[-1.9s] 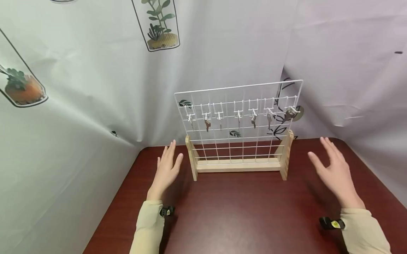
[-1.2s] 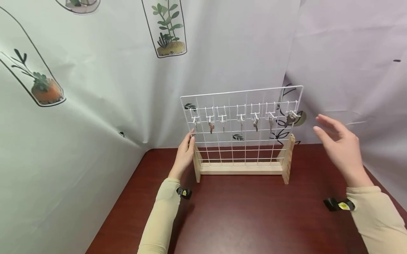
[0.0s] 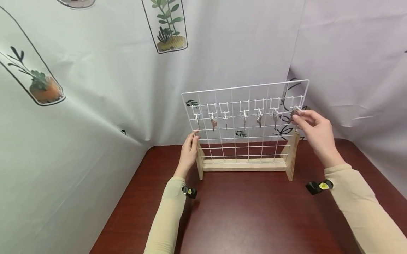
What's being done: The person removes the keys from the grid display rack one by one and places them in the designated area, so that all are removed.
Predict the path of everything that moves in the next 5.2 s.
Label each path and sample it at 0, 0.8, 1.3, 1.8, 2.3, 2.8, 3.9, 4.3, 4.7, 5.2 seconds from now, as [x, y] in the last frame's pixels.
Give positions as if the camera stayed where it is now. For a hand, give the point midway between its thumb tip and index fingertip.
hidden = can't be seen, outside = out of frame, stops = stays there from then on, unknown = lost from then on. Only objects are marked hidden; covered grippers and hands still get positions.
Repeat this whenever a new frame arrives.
silver key with ring: [293, 115] [304, 118] [300, 144] [266, 168] [233, 180] [218, 194] [213, 203] stops
right hand: [294, 114] [308, 113] [303, 141] [267, 166] [232, 178] [214, 195] [210, 204] stops

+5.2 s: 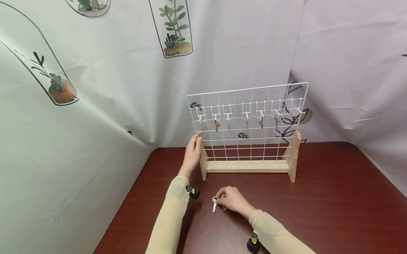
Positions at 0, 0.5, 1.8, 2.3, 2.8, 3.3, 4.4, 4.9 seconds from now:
right hand: [213, 205] [213, 204] [219, 194] [239, 169] [260, 147] [276, 131] [278, 117] [275, 119]

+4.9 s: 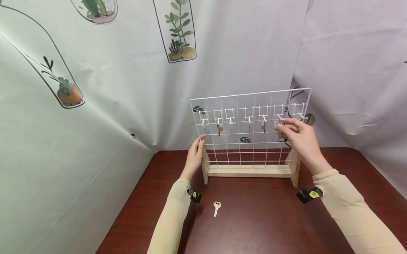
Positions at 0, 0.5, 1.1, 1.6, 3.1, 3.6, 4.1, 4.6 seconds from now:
silver key with ring: [279, 129] [280, 130] [285, 130] [277, 146] [239, 196] [228, 200] [226, 202] [226, 203]
right hand: [277, 123] [279, 123] [284, 125] [275, 143] [237, 192] [226, 197] [223, 200] [223, 202]

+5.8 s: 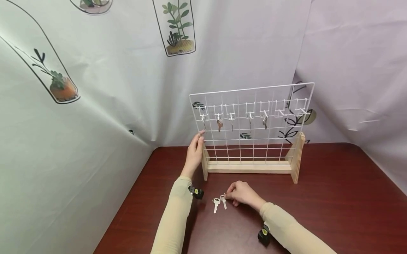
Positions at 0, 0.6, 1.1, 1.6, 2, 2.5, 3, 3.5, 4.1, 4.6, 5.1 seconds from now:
right hand: [223, 200] [236, 177] [260, 146] [278, 130] [275, 124] [264, 121] [263, 119] [265, 120] [263, 121] [263, 123] [262, 126]

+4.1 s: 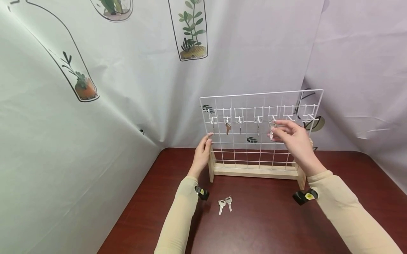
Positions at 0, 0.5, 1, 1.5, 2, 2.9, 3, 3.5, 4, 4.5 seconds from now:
silver key with ring: [272, 133] [271, 131] [270, 133] [264, 148] [261, 165] [255, 190] [254, 193] [251, 201] [244, 202] [241, 203]
right hand: [271, 125] [271, 127] [270, 130] [265, 143] [260, 159] [253, 186] [252, 188] [248, 198] [241, 201] [238, 201]

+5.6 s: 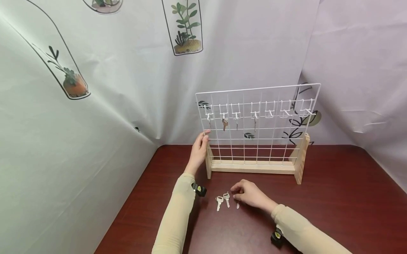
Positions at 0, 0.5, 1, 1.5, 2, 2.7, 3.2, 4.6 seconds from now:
right hand: [231, 196] [225, 201] [230, 202] [237, 206] [241, 200] [230, 202] [231, 206] [250, 174]

